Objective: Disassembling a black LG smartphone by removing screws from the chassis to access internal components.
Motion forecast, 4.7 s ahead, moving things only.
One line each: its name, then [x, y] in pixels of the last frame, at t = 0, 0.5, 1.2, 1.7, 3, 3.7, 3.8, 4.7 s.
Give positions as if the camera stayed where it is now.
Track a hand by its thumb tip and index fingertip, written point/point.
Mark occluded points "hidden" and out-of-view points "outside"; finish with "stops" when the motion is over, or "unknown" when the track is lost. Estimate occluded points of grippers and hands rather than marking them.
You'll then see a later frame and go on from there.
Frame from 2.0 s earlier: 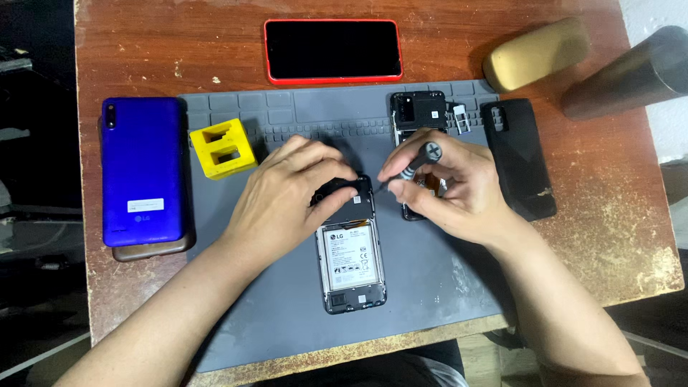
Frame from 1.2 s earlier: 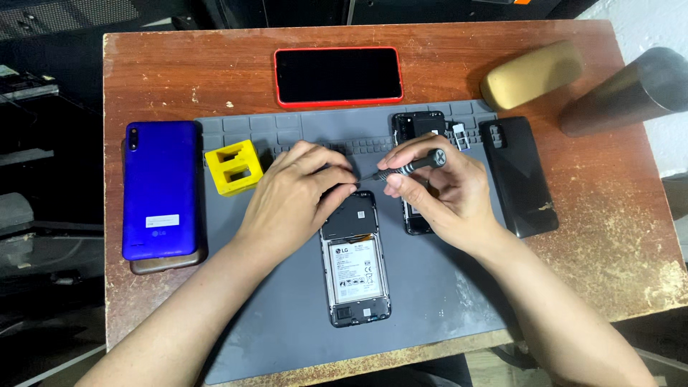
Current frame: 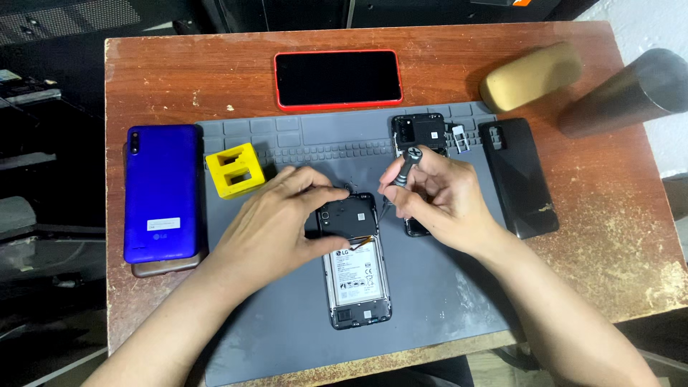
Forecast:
grey precision screwdriver: [401, 178] [404, 170] [417, 162] [413, 166] [417, 167] stops
black plastic motherboard cover: [346, 216] [345, 219] [316, 248] [299, 236] stops
left hand: [344, 246]/[345, 194] [346, 236]/[346, 202] [296, 248]/[300, 245] [269, 235]/[283, 236] [314, 145]/[315, 99] [331, 116]/[329, 51] [332, 116]/[328, 52] [327, 141]/[308, 72]
right hand: [386, 189]/[390, 185] [400, 178]/[393, 172] [404, 168]/[403, 160] [402, 172]/[404, 165] [402, 173]/[405, 167] [403, 172]/[406, 166] [402, 175]/[405, 167] [400, 177]/[403, 172]

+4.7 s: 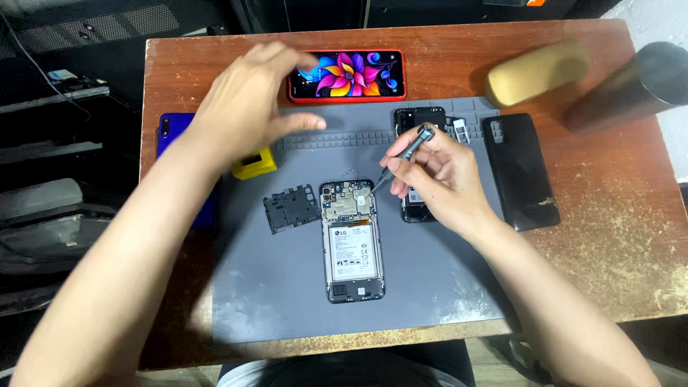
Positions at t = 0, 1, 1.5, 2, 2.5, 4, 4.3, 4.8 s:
grey precision screwdriver: [404, 157] [377, 188] [398, 209] [421, 265] [426, 280] [409, 284] [406, 275] [407, 282]
left hand: [326, 129]/[311, 66] [324, 190]/[312, 181] [332, 200]/[324, 199] [335, 205]/[325, 202] [341, 207]/[330, 202] [330, 290]/[321, 284] stops
right hand: [389, 163]/[392, 158] [363, 201]/[365, 194] [386, 217]/[377, 206] [409, 266]/[409, 258] [412, 279]/[414, 272] [385, 299]/[398, 271] [401, 287]/[397, 265] [386, 287]/[398, 270]

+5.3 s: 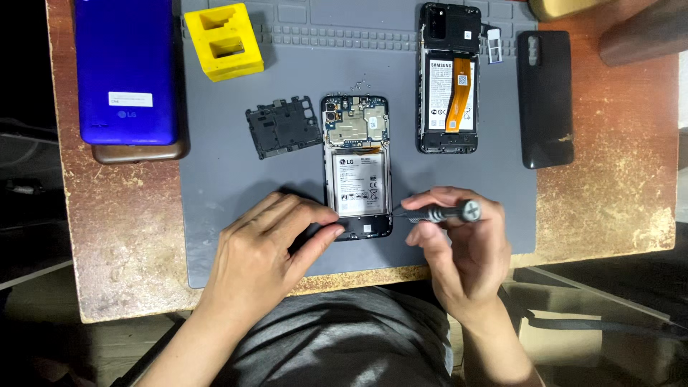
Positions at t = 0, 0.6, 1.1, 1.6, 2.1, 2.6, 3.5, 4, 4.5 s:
grey precision screwdriver: [435, 214] [438, 226] [444, 214] [450, 217] [420, 215] [415, 208] [449, 214] [438, 227] [431, 228]
left hand: [338, 229]/[331, 221] [338, 226]/[331, 219] [337, 227]/[330, 220] [338, 226]/[329, 219] [341, 233]/[340, 206] [330, 217]/[327, 214] [327, 214]/[325, 214] [321, 215]/[327, 215] [313, 213]/[322, 209]
right hand: [429, 226]/[444, 202] [413, 229]/[443, 213] [440, 224]/[444, 200] [445, 223]/[446, 202] [414, 226]/[420, 207] [414, 216]/[417, 196] [444, 220]/[445, 202] [433, 231]/[436, 216] [417, 234]/[424, 218]

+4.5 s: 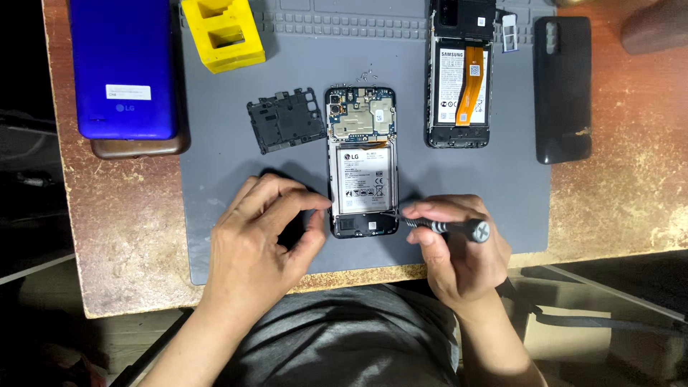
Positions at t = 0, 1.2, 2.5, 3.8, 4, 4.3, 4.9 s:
grey precision screwdriver: [439, 227] [427, 219] [429, 214] [431, 214] [431, 228] [423, 225] [445, 220]
right hand: [423, 233]/[431, 217] [417, 227]/[436, 204] [424, 224]/[413, 204] [419, 225]/[431, 202] [397, 231]/[441, 209] [396, 238]/[410, 207] [428, 220]/[431, 204]

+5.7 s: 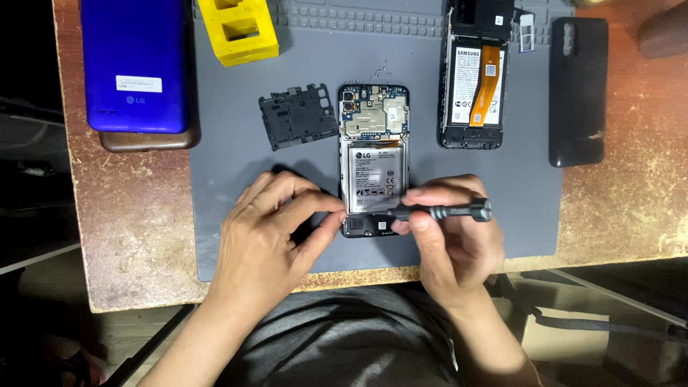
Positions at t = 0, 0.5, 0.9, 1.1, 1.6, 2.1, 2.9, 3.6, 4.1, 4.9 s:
grey precision screwdriver: [432, 212] [437, 226] [434, 227] [423, 230] [422, 219] [420, 221] [420, 230] [419, 228] [421, 214] [419, 221]
right hand: [421, 214]/[419, 196] [421, 226]/[425, 218] [407, 232]/[435, 215] [405, 236]/[423, 221] [406, 232]/[424, 209] [413, 234]/[410, 211] [387, 235]/[400, 216] [388, 233]/[405, 214] [420, 228]/[422, 200] [387, 231]/[401, 204]

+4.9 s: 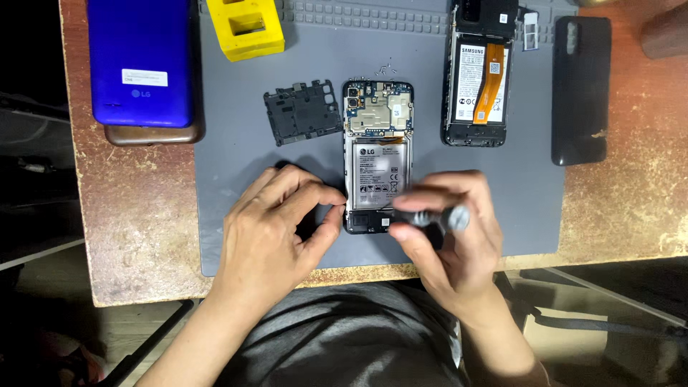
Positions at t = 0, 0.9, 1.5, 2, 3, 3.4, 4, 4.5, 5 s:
grey precision screwdriver: [424, 217] [425, 209] [438, 214] [437, 217] [439, 221] [425, 216] [414, 207] [408, 216] [400, 221]
right hand: [392, 227]/[406, 200] [418, 223]/[415, 197] [422, 217]/[425, 207] [419, 219]/[424, 207] [417, 220]/[424, 211] [403, 221]/[411, 206] [399, 211]/[404, 199] [388, 221]/[397, 207] [379, 223]/[385, 208]

